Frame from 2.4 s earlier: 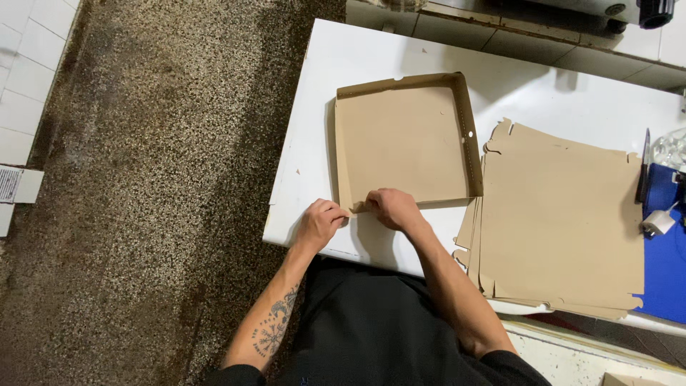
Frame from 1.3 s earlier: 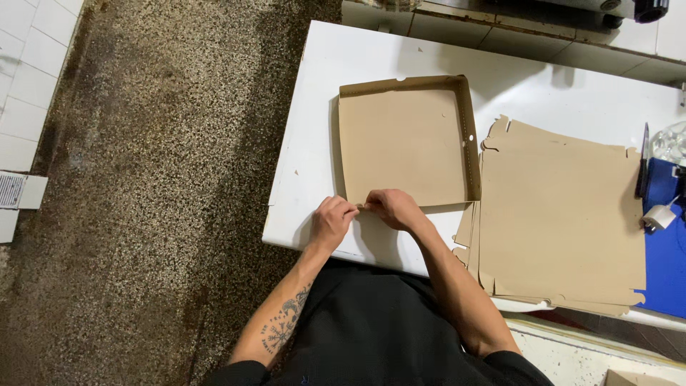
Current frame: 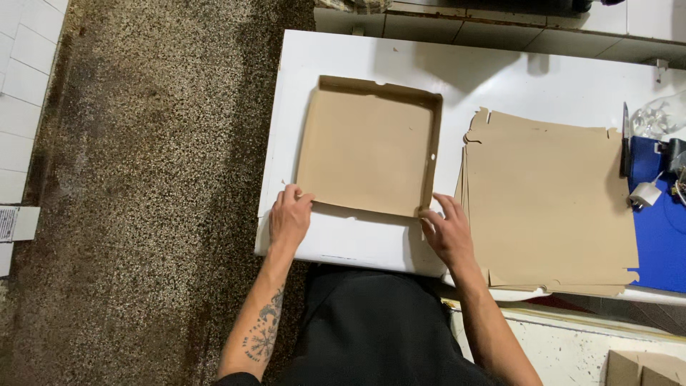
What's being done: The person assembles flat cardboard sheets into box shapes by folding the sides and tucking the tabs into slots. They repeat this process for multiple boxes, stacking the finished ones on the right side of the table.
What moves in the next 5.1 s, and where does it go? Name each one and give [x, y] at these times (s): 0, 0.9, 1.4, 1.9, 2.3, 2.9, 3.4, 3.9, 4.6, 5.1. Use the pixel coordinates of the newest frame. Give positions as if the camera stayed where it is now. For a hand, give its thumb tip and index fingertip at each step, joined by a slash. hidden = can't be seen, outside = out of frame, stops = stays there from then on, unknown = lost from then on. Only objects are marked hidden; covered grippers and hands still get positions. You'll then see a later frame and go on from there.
folded cardboard box lid: [371, 148] [375, 146] [397, 156] [468, 226] [483, 348] outside outside outside outside outside
left hand: [309, 207]/[311, 201] [314, 200]/[309, 181] [317, 192]/[312, 170] [364, 218]/[379, 192] [399, 243]/[419, 243] outside outside outside outside outside
right hand: [423, 222]/[421, 217] [425, 212]/[434, 206] [434, 238]/[445, 227] [462, 317]/[509, 312] outside outside outside outside outside outside

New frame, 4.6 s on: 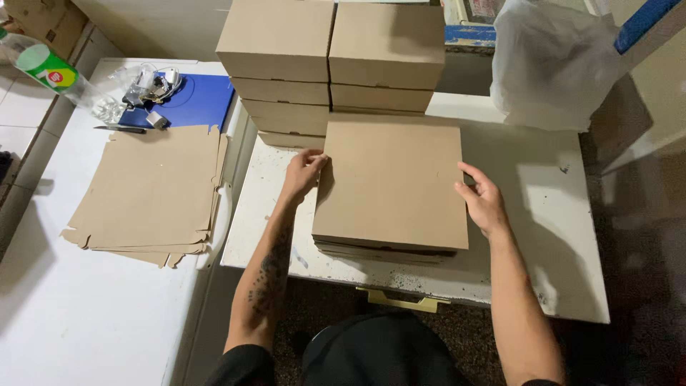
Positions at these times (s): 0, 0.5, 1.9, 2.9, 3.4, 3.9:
left hand: [327, 155]/[322, 153] [329, 155]/[326, 155] [331, 172]/[320, 172] [330, 221]/[319, 214] stops
right hand: [458, 185]/[461, 165] [462, 174]/[470, 156] [461, 189]/[473, 188] [460, 243]/[463, 248] [466, 243]/[466, 252] [458, 250]/[461, 250]

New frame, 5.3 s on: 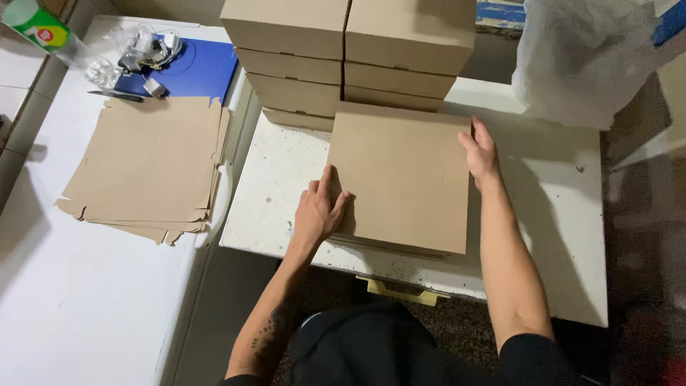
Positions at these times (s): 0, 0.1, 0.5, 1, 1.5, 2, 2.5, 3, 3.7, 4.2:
folded cardboard box lid: [401, 178] [401, 178] [403, 177] [397, 157] stops
flat cardboard sheet with round hole: hidden hidden hidden hidden hidden hidden hidden hidden [128, 209] [112, 209]
stack of flat cardboard sheets: [148, 164] [148, 164] [148, 164] [148, 164] [148, 164] [148, 164] [148, 164] [149, 157] [113, 146] [109, 147]
left hand: [347, 193]/[327, 166] [349, 193]/[328, 166] [348, 196]/[326, 166] [237, 234]/[231, 216] [129, 310]/[135, 304] [122, 273]/[130, 270] [140, 247]/[148, 244] [135, 241]/[143, 240] [169, 247]/[160, 230] [141, 237]/[142, 242]
right hand: [459, 131]/[473, 118] [461, 137]/[475, 131] [466, 137]/[471, 133] [396, 222]/[392, 216] [181, 279]/[179, 275] [166, 250]/[146, 230] [153, 238]/[137, 235] [146, 235]/[147, 233] [89, 171]/[84, 168] [91, 175]/[85, 175]

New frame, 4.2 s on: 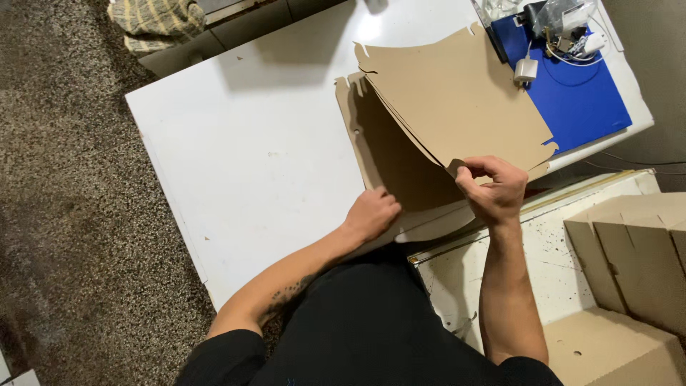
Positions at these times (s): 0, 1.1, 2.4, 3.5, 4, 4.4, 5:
flat cardboard sheet with round hole: [402, 161] [386, 152] [254, 180] [254, 167] [250, 163] [255, 168] [258, 175]
stack of flat cardboard sheets: [456, 102] [453, 113] [447, 122] stops
left hand: [395, 209]/[390, 212] [342, 225]/[337, 226] [217, 261]/[205, 250] [260, 228]/[254, 223] [268, 237]/[276, 225] [266, 240]/[271, 238] [303, 226]/[278, 203]
right hand: [462, 167]/[462, 165] [417, 185]/[419, 185] [338, 224]/[351, 195] [313, 203]/[312, 199] [316, 216]/[303, 213] [319, 200]/[325, 179] [334, 194]/[343, 177]

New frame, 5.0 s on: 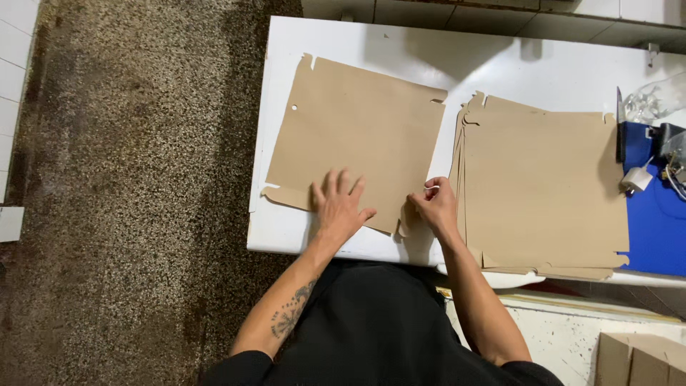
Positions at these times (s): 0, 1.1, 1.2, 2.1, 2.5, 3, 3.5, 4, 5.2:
flat cardboard sheet with round hole: [357, 145] [353, 145] [353, 145] [350, 143] [349, 144] [348, 145] [345, 145] [347, 145] [325, 146]
left hand: [375, 211]/[362, 179] [377, 222]/[388, 191] [377, 223]/[388, 191] [378, 222]/[385, 191] [378, 221]/[388, 190] [379, 223]/[388, 189] [376, 223]/[382, 179] [377, 220]/[381, 178] [331, 187]/[319, 179]
right hand: [411, 198]/[426, 187] [414, 158]/[432, 140] [418, 148]/[435, 131] [407, 164]/[419, 137] [389, 205]/[401, 184] [399, 192]/[407, 169] [401, 127]/[417, 109] [393, 178]/[403, 155] [408, 183]/[398, 174]

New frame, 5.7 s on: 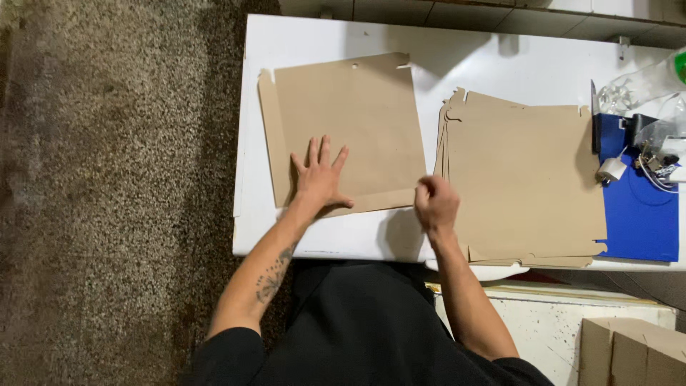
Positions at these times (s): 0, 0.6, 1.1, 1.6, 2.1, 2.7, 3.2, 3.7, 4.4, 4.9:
flat cardboard sheet with round hole: [343, 136] [336, 149] [337, 151] [332, 152] [329, 152] [329, 154] [329, 150] [326, 147] [318, 132] [325, 146]
left hand: [353, 207]/[345, 149] [354, 217]/[348, 162] [368, 226]/[369, 167] [368, 226]/[369, 167] [368, 224]/[369, 167] [367, 225]/[369, 167] [368, 226]/[369, 167] [345, 219]/[363, 163] [334, 195]/[349, 143] [351, 224]/[366, 170]
right hand: [422, 184]/[419, 183] [397, 190]/[414, 172] [396, 201]/[413, 174] [387, 189]/[390, 175] [382, 159]/[393, 136] [380, 129]/[392, 108] [379, 229]/[384, 206] [404, 235]/[391, 214] [411, 173]/[416, 158] [391, 182]/[405, 162]

